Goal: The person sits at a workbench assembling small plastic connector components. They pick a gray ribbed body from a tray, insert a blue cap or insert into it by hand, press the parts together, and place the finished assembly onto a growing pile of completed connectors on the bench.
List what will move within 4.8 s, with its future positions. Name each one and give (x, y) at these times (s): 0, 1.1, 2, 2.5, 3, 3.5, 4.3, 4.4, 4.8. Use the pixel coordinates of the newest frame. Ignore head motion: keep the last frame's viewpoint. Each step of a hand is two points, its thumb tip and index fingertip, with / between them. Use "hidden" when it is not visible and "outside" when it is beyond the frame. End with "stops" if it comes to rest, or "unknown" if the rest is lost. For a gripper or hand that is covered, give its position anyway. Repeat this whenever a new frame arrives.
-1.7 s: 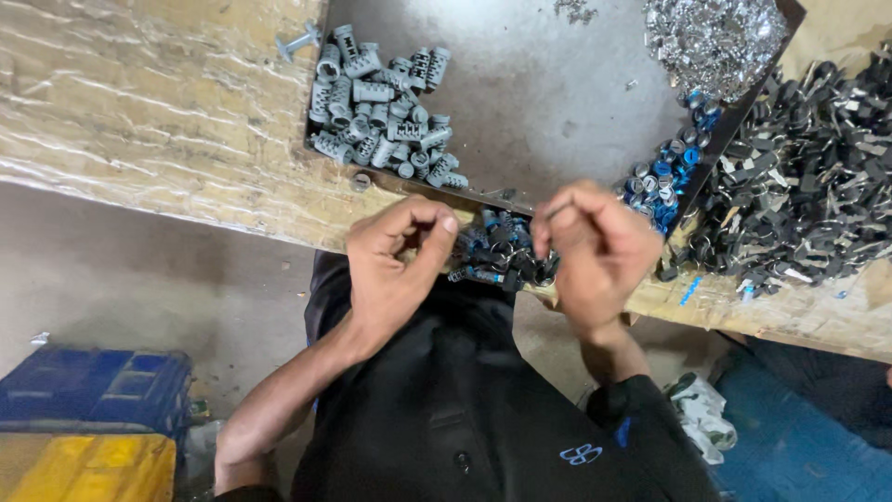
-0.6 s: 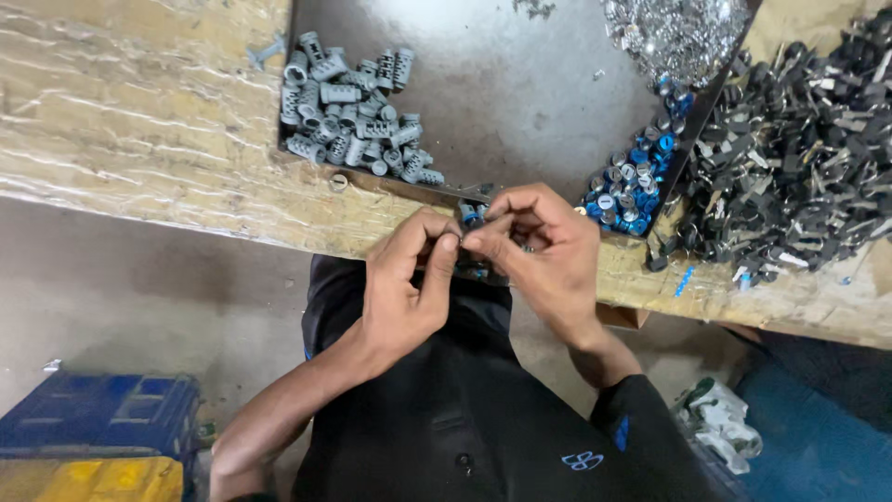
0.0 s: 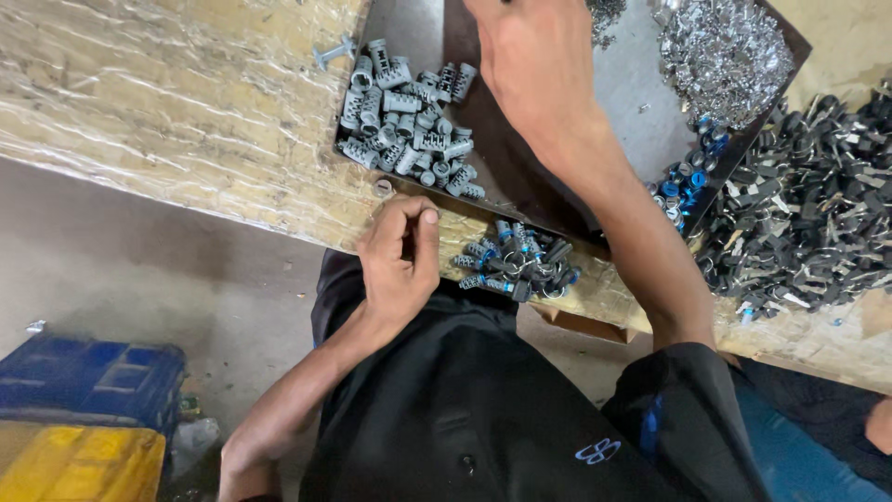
gray ribbed cylinder body: hidden hidden hidden hidden hidden hidden (539, 140) (544, 152) (532, 274)
small metal shutter piece: hidden hidden hidden (505, 275) (505, 278) (494, 260) (455, 247) (464, 247) (520, 275)
left hand: (430, 212)/(427, 211) (437, 215)/(434, 216) (434, 212)/(435, 217) (493, 269)/(501, 271) (492, 278)/(500, 279) (485, 264)/(490, 263) (451, 240)/(457, 254) (458, 241)/(464, 256) (512, 266)/(514, 281)

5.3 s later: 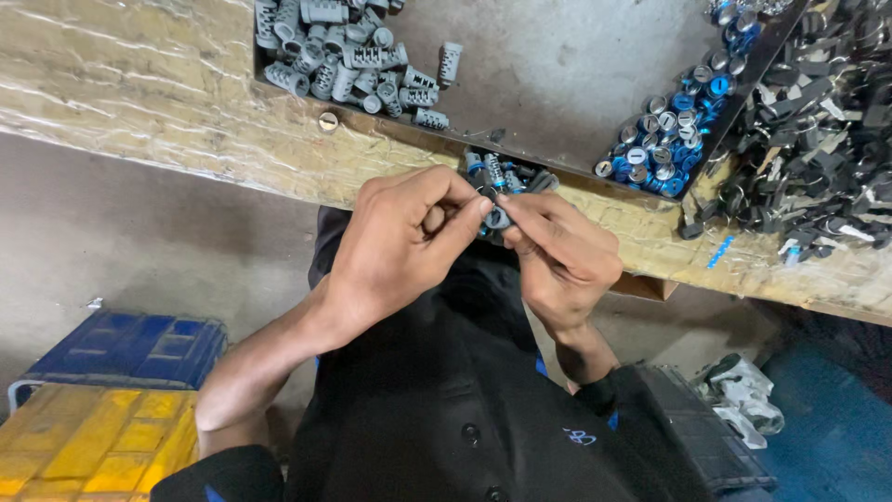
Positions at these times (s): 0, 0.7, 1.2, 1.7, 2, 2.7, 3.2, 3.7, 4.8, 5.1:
gray ribbed cylinder body: (498, 218) (495, 220) (398, 165) (400, 155) (469, 223) (490, 302) (479, 203) (471, 189) (459, 170) (469, 167)
blue cap: hidden hidden hidden (593, 80) (563, 166) (521, 188) (491, 203) (480, 188) (465, 168) (475, 166)
black-headed keys on ring: hidden hidden hidden hidden hidden hidden (553, 218) (546, 205) (490, 175) (506, 181)
left hand: (483, 210)/(466, 213) (482, 228)/(477, 214) (397, 166)/(393, 155) (399, 155)/(395, 145) (460, 222)/(460, 214) (504, 283)/(510, 272) (488, 209)/(490, 191) (482, 189)/(485, 170) (467, 172)/(472, 160) (478, 175)/(482, 160)
right hand: (512, 220)/(509, 197) (480, 239)/(499, 221) (663, 83)/(675, 86) (607, 86)/(623, 77) (565, 177)/(570, 171) (485, 307)/(511, 275) (554, 213)/(568, 194) (546, 207)/(561, 193) (491, 203)/(503, 168) (523, 184)/(527, 161)

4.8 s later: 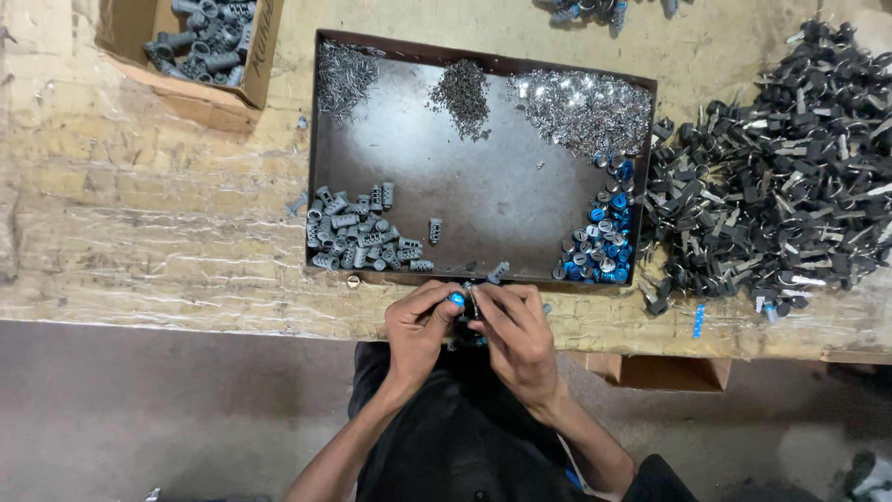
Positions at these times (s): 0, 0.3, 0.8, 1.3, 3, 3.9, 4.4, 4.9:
gray ribbed cylinder body: (453, 301) (457, 297) (465, 315) (468, 317) hidden hidden hidden hidden
blue cap: (457, 298) (462, 295) (471, 315) (480, 324) hidden hidden hidden hidden
black-headed keys on ring: (471, 300) (486, 301) (499, 330) (496, 325) hidden hidden hidden hidden
left hand: (459, 301)/(462, 292) (465, 301)/(466, 290) (458, 319)/(466, 304) (448, 309)/(450, 289) (402, 280)/(402, 280) (409, 276)/(408, 278) (412, 281)/(411, 284) (412, 279)/(411, 285)
right hand: (477, 319)/(478, 293) (499, 301)/(497, 285) (481, 315)/(487, 310) (499, 328)/(499, 316) outside (572, 155)/(578, 143) (587, 171)/(590, 158) (553, 186)/(558, 174)

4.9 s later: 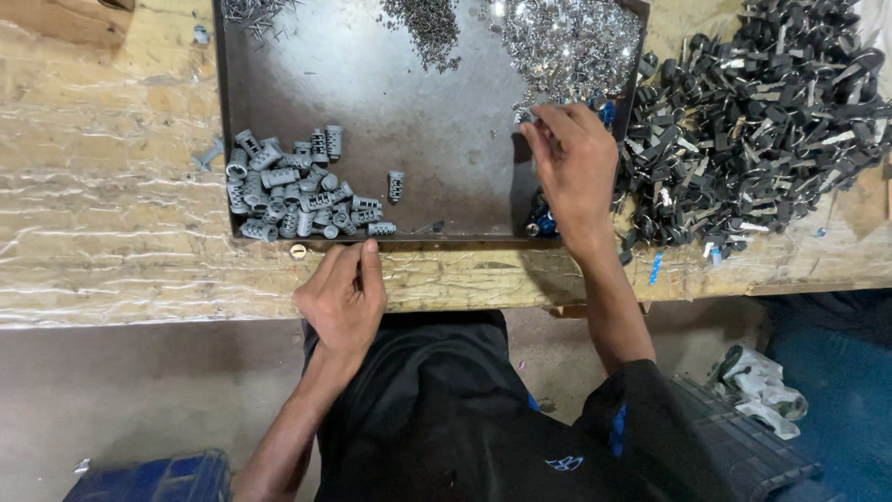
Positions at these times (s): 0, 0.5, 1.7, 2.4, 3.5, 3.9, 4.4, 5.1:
small metal shutter piece: hidden hidden hidden hidden (435, 283) (409, 274) (375, 258) (368, 254)
left hand: (370, 242)/(369, 249) (373, 245)/(371, 247) (402, 253)/(402, 251) (406, 251)/(403, 253) (426, 287)/(427, 284) (400, 272)/(398, 272) (372, 260)/(374, 261) (363, 253)/(377, 259)
right hand: (529, 130)/(535, 115) (494, 134)/(502, 129) (416, 97)/(415, 91) (402, 99)/(405, 92) (439, 282)/(448, 281) (414, 270)/(421, 266) (374, 147)/(373, 139) (368, 246)/(374, 240)

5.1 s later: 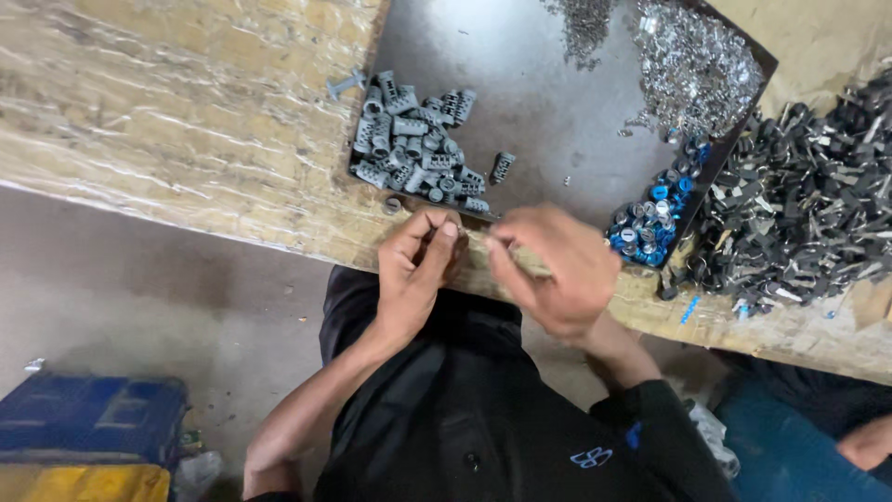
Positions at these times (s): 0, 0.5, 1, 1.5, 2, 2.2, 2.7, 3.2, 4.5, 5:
gray ribbed cylinder body: (502, 167) (502, 167) (502, 167) (502, 167) (527, 230) (530, 275) (543, 296) (537, 302) (530, 294) (481, 270)
small metal shutter piece: (459, 230) (518, 269) (515, 267) (489, 248) (497, 251) (527, 274) (546, 295) hidden hidden hidden
left hand: (455, 229)/(465, 238) (503, 266)/(513, 267) (508, 271)/(514, 273) (484, 250)/(488, 258) (492, 249)/(495, 266) (520, 269)/(520, 283) (543, 293)/(536, 300) (541, 297)/(529, 303) (543, 299)/(532, 293) (486, 267)/(490, 263)
right hand: (486, 225)/(500, 222) (524, 274)/(535, 275) (520, 284)/(528, 268) (540, 189)/(546, 172) (531, 234)/(537, 212) (534, 283)/(544, 263) (546, 305)/(568, 294) (537, 310)/(557, 294) (529, 306)/(550, 297) (617, 247)/(627, 239)

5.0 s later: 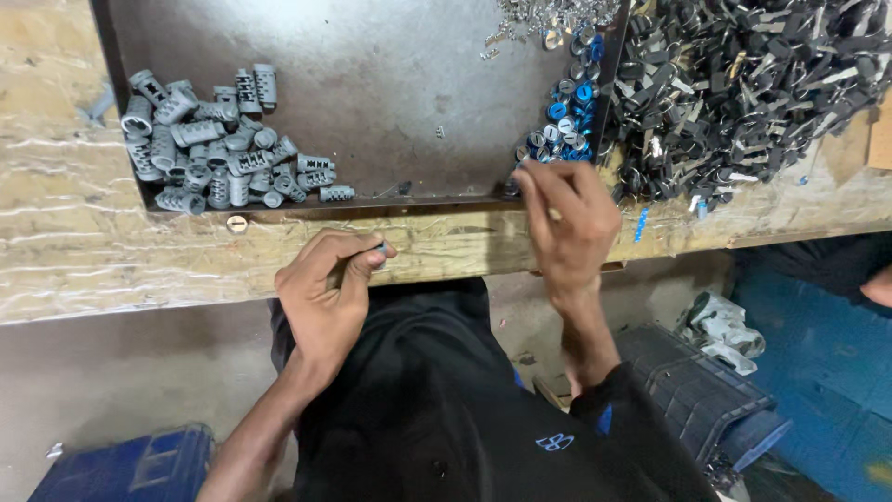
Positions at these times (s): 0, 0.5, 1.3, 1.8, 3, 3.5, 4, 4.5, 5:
gray ribbed cylinder body: (379, 251) (386, 231) (421, 262) (426, 324) (411, 241) (411, 242) (407, 242) (404, 245) (397, 252)
blue cap: hidden (471, 110) (432, 261) hidden (424, 236) (424, 237) (421, 238) (419, 242) (412, 250)
black-headed keys on ring: hidden hidden hidden hidden hidden (667, 167) (712, 199) (541, 220) (501, 252)
left hand: (375, 247)/(376, 242) (382, 227)/(375, 221) (414, 266)/(413, 263) (436, 310)/(443, 299) (421, 237)/(421, 220) (425, 238)/(423, 223) (420, 238)/(420, 224) (420, 239)/(417, 227) (419, 247)/(414, 235)
right hand: (513, 181)/(520, 169) (475, 126)/(484, 119) (442, 264)/(446, 258) (433, 331)/(461, 299) (623, 30)/(652, 3) (659, 156)/(677, 164) (718, 199)/(750, 196) (520, 264)/(526, 245) (489, 263)/(479, 229)

